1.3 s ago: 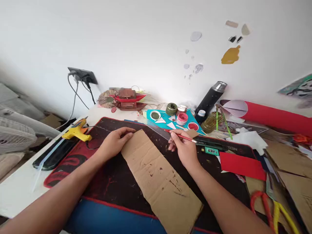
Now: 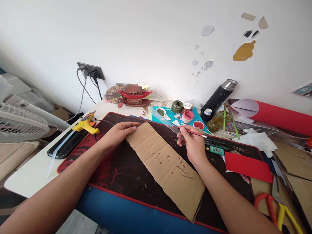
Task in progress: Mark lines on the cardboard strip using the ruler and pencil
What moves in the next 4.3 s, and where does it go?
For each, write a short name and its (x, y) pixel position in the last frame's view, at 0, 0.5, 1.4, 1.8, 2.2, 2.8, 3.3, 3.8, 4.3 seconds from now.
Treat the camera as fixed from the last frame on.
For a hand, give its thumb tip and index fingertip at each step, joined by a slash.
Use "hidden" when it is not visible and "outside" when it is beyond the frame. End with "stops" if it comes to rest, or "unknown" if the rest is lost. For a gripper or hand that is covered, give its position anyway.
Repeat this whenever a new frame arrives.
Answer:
brown cardboard strip: (163, 166) (162, 159) (164, 146) stops
clear plastic ruler: (167, 123) (170, 122) (156, 130) (153, 135) (153, 139) (154, 151) stops
red pencil: (191, 132) (194, 132) (185, 135) (181, 138) (181, 138) (183, 136) stops
left hand: (140, 128)/(141, 126) (139, 125)/(140, 123) (136, 127)/(137, 123) (142, 132)/(145, 122) (143, 138)/(147, 135) (142, 137)/(146, 134) (130, 120)/(126, 126) (133, 122)/(131, 126) (135, 124)/(134, 125)
right hand: (179, 126)/(179, 128) (182, 126)/(182, 127) (173, 131)/(173, 134) (169, 134)/(168, 137) (171, 133)/(169, 137) (177, 129)/(172, 135) stops

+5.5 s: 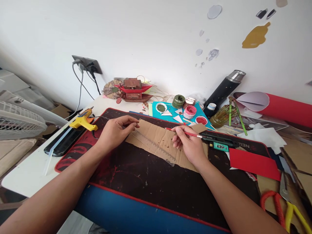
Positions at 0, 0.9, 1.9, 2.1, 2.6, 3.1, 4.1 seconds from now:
clear plastic ruler: (155, 147) (155, 147) (156, 153) (157, 154) (151, 148) (150, 146) (159, 165)
red pencil: (184, 133) (184, 132) (184, 133) (184, 133) (177, 139) (186, 130) (184, 133)
left hand: (137, 123)/(138, 123) (141, 131)/(142, 130) (140, 142)/(147, 142) (138, 148)/(146, 144) (136, 141)/(146, 136) (136, 140)/(146, 135) (146, 157)/(151, 154)
right hand: (176, 125)/(172, 132) (176, 125)/(172, 132) (174, 126)/(171, 133) (176, 125)/(171, 133) (169, 131)/(164, 139) (178, 121)/(174, 128) (176, 127)/(174, 130)

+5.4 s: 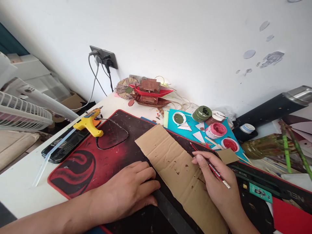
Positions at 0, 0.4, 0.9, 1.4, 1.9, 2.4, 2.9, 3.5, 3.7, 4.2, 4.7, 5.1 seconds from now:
brown cardboard strip: (179, 173) (179, 173) (177, 174) (169, 192) (164, 197) stops
clear plastic ruler: (168, 211) (171, 215) (172, 212) (143, 221) (139, 231) outside outside outside (189, 223) (176, 171) (166, 148) (167, 151)
red pencil: (210, 164) (209, 165) (208, 165) (201, 173) (197, 176) (195, 176) (193, 175) (193, 178) (200, 175) (213, 173) (210, 171) (209, 174)
left hand: (161, 202)/(160, 190) (162, 209)/(158, 191) (161, 202)/(161, 183) (151, 168)/(151, 163) (132, 198)/(147, 189) (130, 200)/(143, 196) (120, 205)/(127, 209) (133, 217)/(134, 225) (155, 207)/(158, 212) (151, 162)/(156, 162) (136, 135)/(130, 135) (133, 131)/(133, 136)
right hand: (198, 154)/(193, 155) (198, 155)/(192, 155) (199, 157)/(192, 154) (192, 165)/(184, 165) (187, 168)/(179, 168) (185, 170)/(178, 170) (184, 170)/(178, 170) (183, 173)/(176, 173) (189, 169)/(179, 166) (212, 162)/(190, 163) (198, 160)/(188, 164) (195, 163)/(187, 166)

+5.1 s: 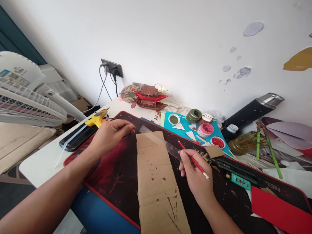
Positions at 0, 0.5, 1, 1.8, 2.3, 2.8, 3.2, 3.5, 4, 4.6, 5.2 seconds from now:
clear plastic ruler: (161, 142) (168, 139) (168, 138) (169, 138) (169, 138) (169, 139) (169, 139) (162, 144) (156, 154) (151, 152) (151, 152)
red pencil: (194, 160) (198, 157) (198, 157) (199, 157) (198, 156) (198, 156) (198, 157) (192, 158) (181, 164) (182, 163) (177, 166)
left hand: (134, 125)/(134, 130) (139, 129)/(138, 134) (147, 143)/(147, 147) (149, 139)/(151, 135) (151, 143)/(153, 140) (156, 153)/(157, 149) (150, 142)/(151, 141) (151, 147)/(157, 144) (151, 152)/(155, 150) (140, 165)/(152, 157) (135, 162)/(147, 150)
right hand: (182, 150)/(178, 156) (187, 146)/(182, 152) (188, 146)/(183, 152) (189, 145)/(183, 152) (189, 145)/(182, 151) (189, 146)/(182, 152) (189, 145)/(183, 152) (181, 149)/(176, 155) (170, 159)/(167, 163) (171, 158)/(167, 160) (165, 162)/(163, 162)

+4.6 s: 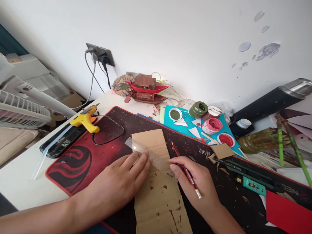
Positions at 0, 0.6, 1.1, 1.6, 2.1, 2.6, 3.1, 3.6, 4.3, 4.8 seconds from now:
clear plastic ruler: (149, 156) (149, 155) (149, 155) (148, 158) (148, 158) (144, 162) (145, 163) (148, 162) (147, 165) (148, 169)
red pencil: (186, 170) (179, 173) stops
left hand: (136, 173)/(151, 161) (130, 169)/(144, 153) (135, 167)/(143, 150) (136, 169)/(141, 148) (135, 167)/(141, 148) (131, 168)/(135, 153) (133, 167)/(136, 152) (134, 167)/(140, 150) (132, 167)/(138, 154) (130, 170)/(141, 158)
right hand: (172, 164)/(168, 165) (166, 168)/(164, 168) (162, 174)/(162, 168) (161, 176)/(162, 169) (162, 175)/(162, 170) (163, 173)/(162, 169) (163, 174)/(162, 169) (163, 173)/(162, 168) (164, 172)/(162, 168) (165, 171)/(162, 169)

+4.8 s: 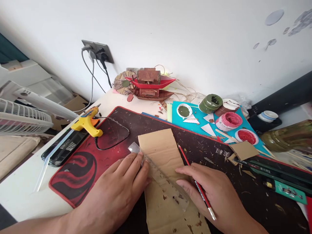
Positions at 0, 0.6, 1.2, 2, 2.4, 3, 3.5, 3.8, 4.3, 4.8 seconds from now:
clear plastic ruler: (159, 175) (159, 178) (159, 177) (159, 177) (159, 177) (160, 172) (160, 172) (161, 168) stops
left hand: (140, 177)/(150, 163) (143, 176)/(149, 166) (144, 176)/(148, 167) (143, 177)/(148, 166) (143, 177)/(149, 164) (144, 175)/(149, 162) (147, 174)/(152, 155) (147, 174)/(154, 153) stops

